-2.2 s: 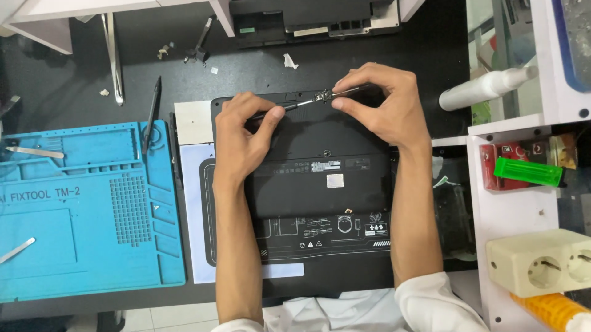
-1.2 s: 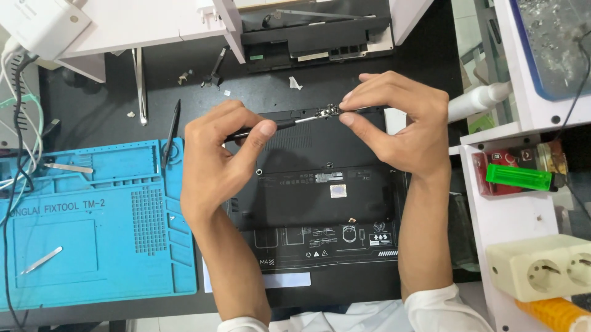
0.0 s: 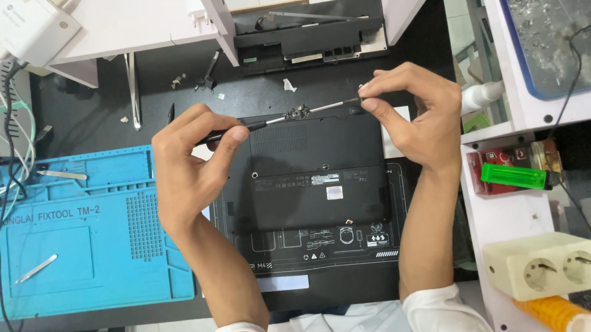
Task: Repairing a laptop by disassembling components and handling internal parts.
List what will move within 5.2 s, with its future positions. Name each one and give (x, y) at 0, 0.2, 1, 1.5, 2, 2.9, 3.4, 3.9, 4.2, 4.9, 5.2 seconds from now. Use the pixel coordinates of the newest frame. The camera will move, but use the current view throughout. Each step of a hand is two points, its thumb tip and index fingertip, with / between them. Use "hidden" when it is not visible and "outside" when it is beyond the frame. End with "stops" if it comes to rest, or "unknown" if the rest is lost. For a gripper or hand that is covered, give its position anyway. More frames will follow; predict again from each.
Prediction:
black-handled screwdriver with small screws clinging to its shaft: (260, 124) (263, 125) (258, 125) (255, 147) hidden hidden hidden hidden hidden hidden hidden
left hand: (245, 127)/(236, 125) (251, 128)/(241, 127) (248, 132)/(237, 119) (246, 157)/(235, 141) (330, 246)/(333, 237) (360, 256)/(353, 243) (362, 251)/(365, 238) (369, 254)/(359, 249) (376, 258)/(363, 256) (364, 249)/(350, 244) (356, 254)/(345, 254)
right hand: (362, 101)/(369, 97) (360, 104)/(367, 99) (349, 112)/(354, 101) (337, 131)/(337, 120) (337, 104)/(338, 100) (339, 98)/(337, 92) stops

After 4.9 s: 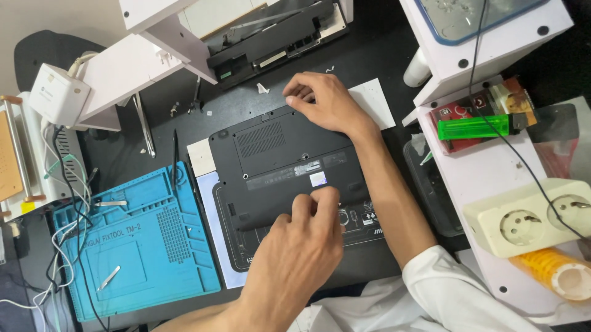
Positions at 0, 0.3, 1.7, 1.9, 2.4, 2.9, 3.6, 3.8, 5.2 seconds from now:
left hand: (321, 228)/(307, 226) (317, 234)/(306, 236) (337, 233)/(324, 225) (333, 239)/(323, 236) (322, 241)/(312, 238) (318, 238)/(305, 234) (323, 238)/(312, 238) (301, 235)/(304, 216) (206, 155)/(199, 151)
right hand: (289, 99)/(288, 94) (288, 100)/(287, 94) (287, 102)/(286, 95) (287, 103)/(286, 97) (286, 106)/(286, 99) (284, 107)/(284, 99) (285, 106)/(284, 99) (286, 107)/(285, 99) (256, 136)/(249, 117)

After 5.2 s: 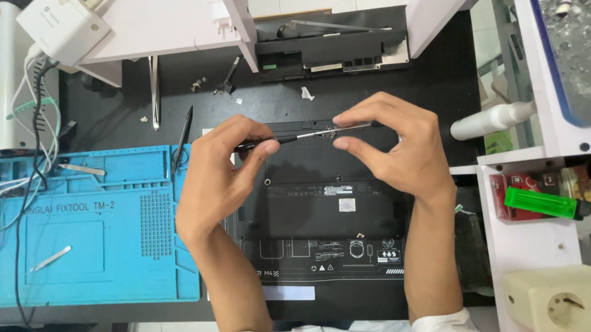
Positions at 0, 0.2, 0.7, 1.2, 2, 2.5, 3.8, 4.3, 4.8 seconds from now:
black-handled screwdriver with small screws clinging to its shaft: (290, 138) (291, 139) (292, 137) (231, 145) (237, 146) (246, 145) (236, 150) (199, 212) (185, 246)
left hand: (276, 144)/(267, 137) (277, 144)/(269, 137) (282, 140)/(272, 137) (219, 149)/(211, 143) (224, 148)/(215, 142) (232, 151)/(223, 137) (225, 154)/(215, 143) (186, 217)/(181, 211) (181, 250)/(170, 257)
right hand: (337, 141)/(342, 121) (318, 145)/(319, 129) (317, 138)/(318, 130) (332, 125)/(331, 116) (331, 134)/(334, 124) (328, 138)/(332, 129) (316, 147)/(316, 137) (267, 200)/(265, 198) (256, 218)/(234, 196)

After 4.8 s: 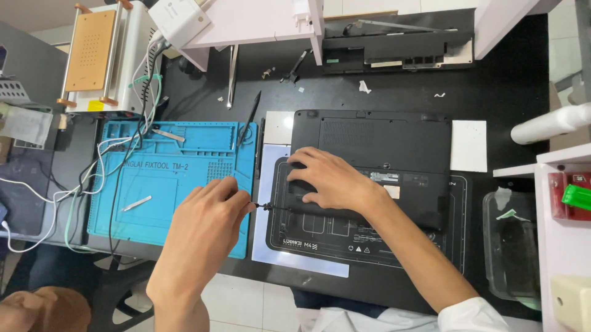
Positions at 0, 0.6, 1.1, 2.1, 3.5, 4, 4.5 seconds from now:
black-handled screwdriver with small screws clinging to its shaft: (254, 205) (261, 205) (266, 205) (276, 206) (271, 210) hidden hidden
left hand: (250, 208)/(241, 212) (258, 211)/(251, 208) (263, 234)/(270, 217) (249, 228)/(261, 207) (266, 225)/(248, 225) (260, 234)/(268, 213) (260, 228)/(268, 207)

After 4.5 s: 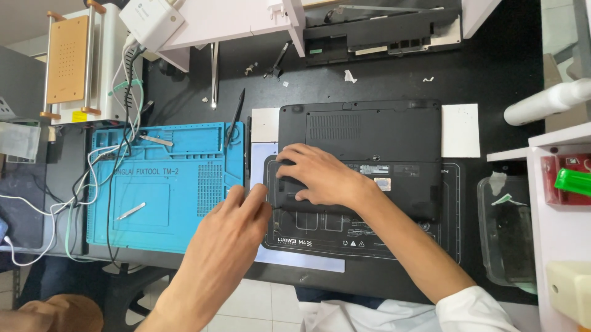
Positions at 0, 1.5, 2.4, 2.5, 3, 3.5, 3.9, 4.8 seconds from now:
black-handled screwdriver with small screws clinging to its shaft: hidden (264, 211) (257, 210) (257, 211) (250, 208) (252, 184) (299, 150) (331, 123)
left hand: (248, 231)/(256, 210) (246, 219)/(245, 213) (248, 217)/(239, 213) (249, 223)/(248, 205) (243, 214)/(228, 209) (236, 186)/(221, 196) (280, 146)/(270, 151) (311, 114)/(302, 123)
right hand: (300, 200)/(280, 176) (300, 202)/(280, 178) (300, 203)/(282, 179) (300, 202)/(281, 179) (300, 201)/(282, 178) (323, 170)/(322, 163) (369, 128)/(363, 116) (384, 129)/(374, 107)

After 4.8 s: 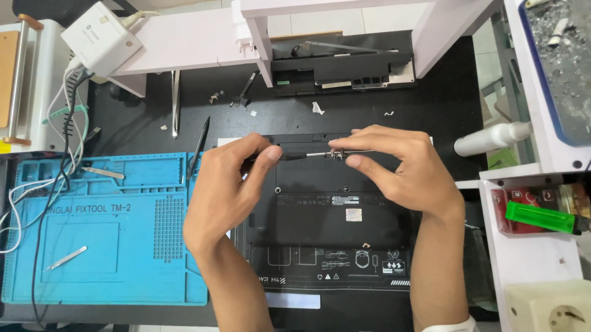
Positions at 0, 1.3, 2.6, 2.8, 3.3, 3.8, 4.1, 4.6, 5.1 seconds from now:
black-handled screwdriver with small screws clinging to its shaft: (297, 156) (291, 162) (292, 165) (292, 163) (267, 154) (266, 153) (267, 153) (274, 155) (238, 166)
left hand: (278, 148)/(268, 155) (271, 154)/(261, 162) (273, 156)/(263, 175) (274, 155)/(263, 173) (249, 155)/(238, 154) (247, 152)/(237, 153) (248, 150)/(237, 154) (262, 160)/(250, 158) (229, 173)/(220, 165)
right hand: (347, 161)/(338, 141) (341, 167)/(344, 147) (339, 163)/(341, 154) (339, 160)/(344, 151) (356, 140)/(356, 133) (358, 140)/(358, 131) (357, 141)/(359, 131) (347, 141)/(347, 134) (314, 158)/(315, 150)

